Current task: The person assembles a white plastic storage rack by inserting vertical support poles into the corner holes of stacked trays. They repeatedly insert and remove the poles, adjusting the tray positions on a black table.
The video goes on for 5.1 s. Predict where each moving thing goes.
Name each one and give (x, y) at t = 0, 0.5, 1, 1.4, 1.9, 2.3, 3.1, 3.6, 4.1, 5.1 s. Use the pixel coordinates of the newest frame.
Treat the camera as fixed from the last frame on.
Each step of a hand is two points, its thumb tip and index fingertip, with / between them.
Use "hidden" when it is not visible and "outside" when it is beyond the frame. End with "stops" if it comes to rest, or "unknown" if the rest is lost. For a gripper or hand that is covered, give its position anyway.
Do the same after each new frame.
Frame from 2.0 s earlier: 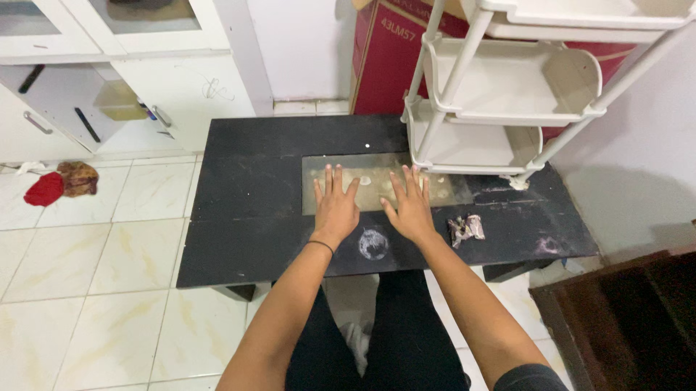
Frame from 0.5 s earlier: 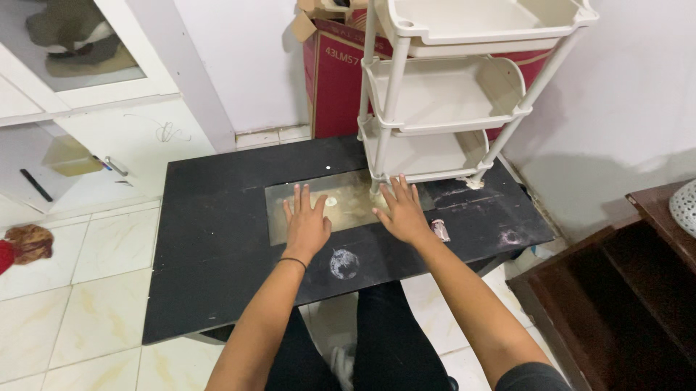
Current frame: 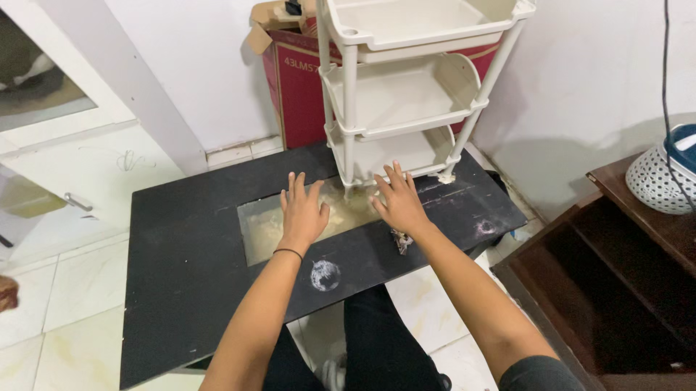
white plastic tiered rack: (402, 103) (402, 103) (388, 113) (348, 139) (299, 161) (294, 171) (272, 198) (272, 200) (272, 198) (263, 199)
white plastic top tray: (419, 20) (419, 20) (408, 26) (351, 49) (281, 67) (267, 69) (242, 99) stops
left hand: (325, 205)/(320, 181) (365, 133)/(337, 98) (344, 133)/(333, 118) (288, 151)/(270, 140) (220, 171)/(204, 169) (192, 176)/(178, 172) (385, 131)/(371, 85) (410, 114)/(392, 76) (410, 106)/(377, 101) (398, 113)/(367, 103)
right hand: (373, 200)/(376, 177) (412, 153)/(418, 121) (395, 149)/(394, 135) (363, 171)/(377, 160) (370, 145)/(405, 122) (376, 133)/(388, 127) (365, 146)/(361, 158) (365, 139)/(367, 155) (367, 133)/(371, 145) (366, 122)/(365, 140)

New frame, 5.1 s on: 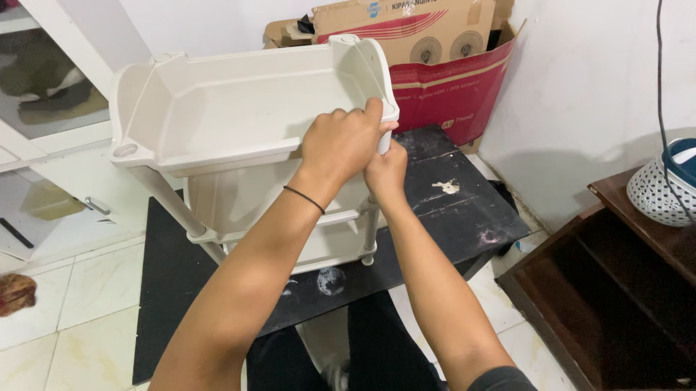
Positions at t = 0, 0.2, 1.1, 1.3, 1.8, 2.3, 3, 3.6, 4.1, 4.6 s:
white plastic tiered rack: (272, 204) (272, 203) (294, 190) (291, 193) (276, 203) (260, 212) (268, 206) stops
white plastic top tray: (256, 109) (255, 109) (277, 100) (279, 98) (275, 105) (267, 106) (263, 104) (262, 107) (269, 106) (266, 103)
left hand: (394, 126)/(366, 118) (396, 123)/(365, 116) (154, 166)/(108, 157) (186, 181)/(192, 181) (174, 176)/(177, 164) (171, 173)/(177, 157) (167, 170)/(182, 167) (165, 167)/(170, 169) (176, 176)/(178, 165) (167, 175)/(170, 172)
right hand: (367, 134)/(366, 150) (365, 136)/(370, 141) (375, 124)/(382, 121) (379, 118)/(389, 112) (287, 173)/(290, 155) (176, 170)/(198, 160) (191, 182)/(214, 163) (189, 184)/(211, 164) (192, 181)/(214, 161) (199, 185)/(212, 160)

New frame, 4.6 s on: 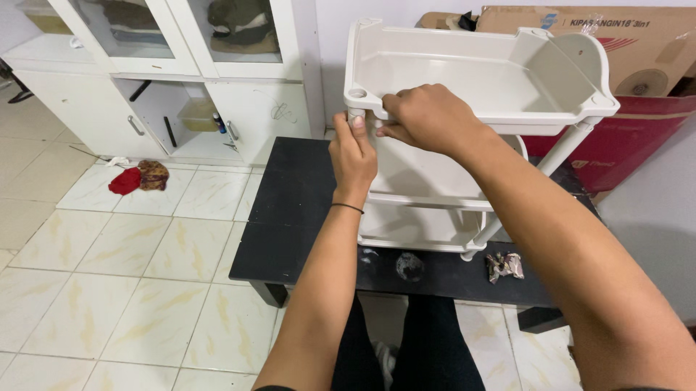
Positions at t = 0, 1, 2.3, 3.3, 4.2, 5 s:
white plastic tiered rack: (430, 174) (431, 178) (429, 171) (436, 161) (416, 155) (423, 168)
white plastic top tray: (473, 78) (477, 82) (468, 76) (468, 66) (436, 65) (444, 65)
left hand: (359, 117)/(355, 116) (344, 117)/(369, 131) (334, 115)/(360, 137) (338, 132)/(368, 150) (351, 120)/(324, 102) (372, 126)/(371, 117)
right hand: (381, 134)/(400, 116) (382, 137)/(404, 120) (462, 167)/(482, 149) (461, 196)/(449, 185) (396, 217)/(420, 183) (479, 179)/(506, 165)

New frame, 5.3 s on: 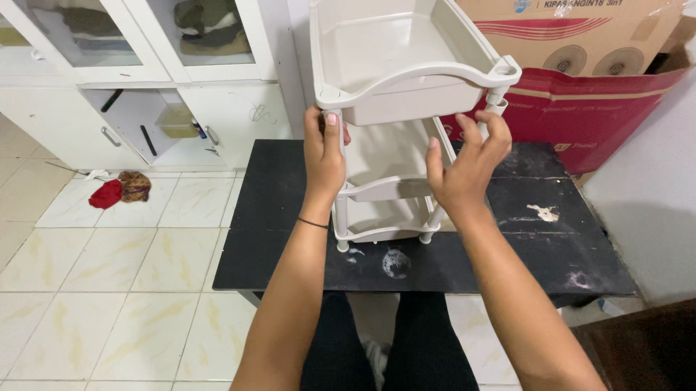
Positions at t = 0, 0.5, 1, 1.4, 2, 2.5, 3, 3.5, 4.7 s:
white plastic tiered rack: (391, 161) (387, 167) (386, 165) (388, 163) (388, 167) (391, 164) (385, 164) (398, 155) (392, 146)
white plastic top tray: (405, 52) (398, 56) (400, 52) (397, 52) (403, 54) (409, 50) (405, 45) (418, 46) (419, 45)
left hand: (332, 116)/(336, 105) (330, 113)/(333, 114) (332, 110)/(334, 110) (333, 111)/(334, 109) (336, 113)/(336, 113) (338, 104)/(337, 110) (314, 125)/(345, 142) (332, 144)/(359, 167) (346, 146)/(324, 135)
right hand: (435, 142)/(462, 115) (359, 113)/(366, 83) (360, 104)/(371, 89) (360, 106)/(370, 90) (362, 104)/(372, 87) (364, 98)/(375, 79) (375, 106)/(376, 71) (378, 182)/(391, 183) (423, 153)/(424, 166)

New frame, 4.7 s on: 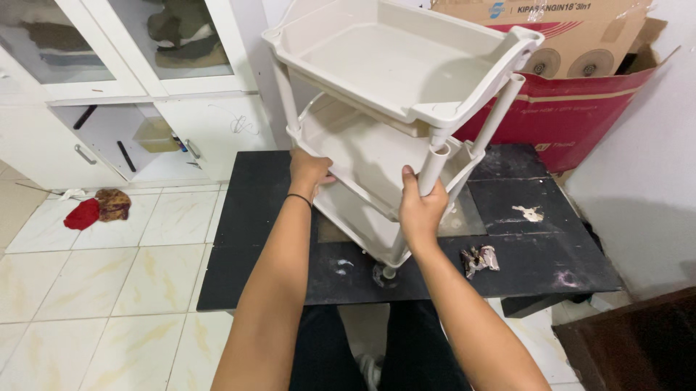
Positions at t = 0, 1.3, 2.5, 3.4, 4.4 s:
white plastic tiered rack: (375, 161) (373, 173) (380, 183) (376, 187) (377, 189)
white plastic top tray: (397, 56) (388, 67) (399, 75) stops
left hand: (329, 161)/(306, 150) (259, 136)/(246, 144) (275, 137)/(284, 126) stops
right hand: (407, 169)/(408, 182) (475, 135)/(477, 152) (384, 156)/(396, 127) (344, 146)/(355, 120) (346, 141)/(359, 126)

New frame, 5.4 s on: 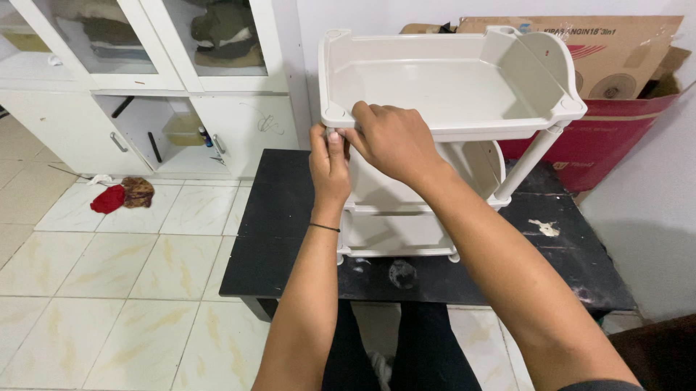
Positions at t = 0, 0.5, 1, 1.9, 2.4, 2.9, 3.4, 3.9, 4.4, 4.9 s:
white plastic top tray: (446, 87) (453, 86) (449, 84) (447, 81) (433, 87) (418, 86) (424, 86) (426, 87) (427, 85) (458, 62)
left hand: (334, 133)/(339, 123) (345, 129)/(341, 136) (309, 107)/(347, 122) (306, 115)/(367, 127) (329, 91)/(359, 106) (293, 82)/(322, 94) (293, 85)/(326, 102) (293, 87)/(324, 103) (297, 81)/(330, 95) (311, 56)/(341, 57)
right hand: (343, 127)/(366, 123) (346, 114)/(373, 110) (346, 131)/(368, 115) (378, 140)/(386, 125) (585, 79)/(572, 87) (557, 101)/(515, 114) (569, 106)/(528, 105) (575, 109)/(541, 95) (578, 97)/(539, 89) (624, 90)/(597, 74)

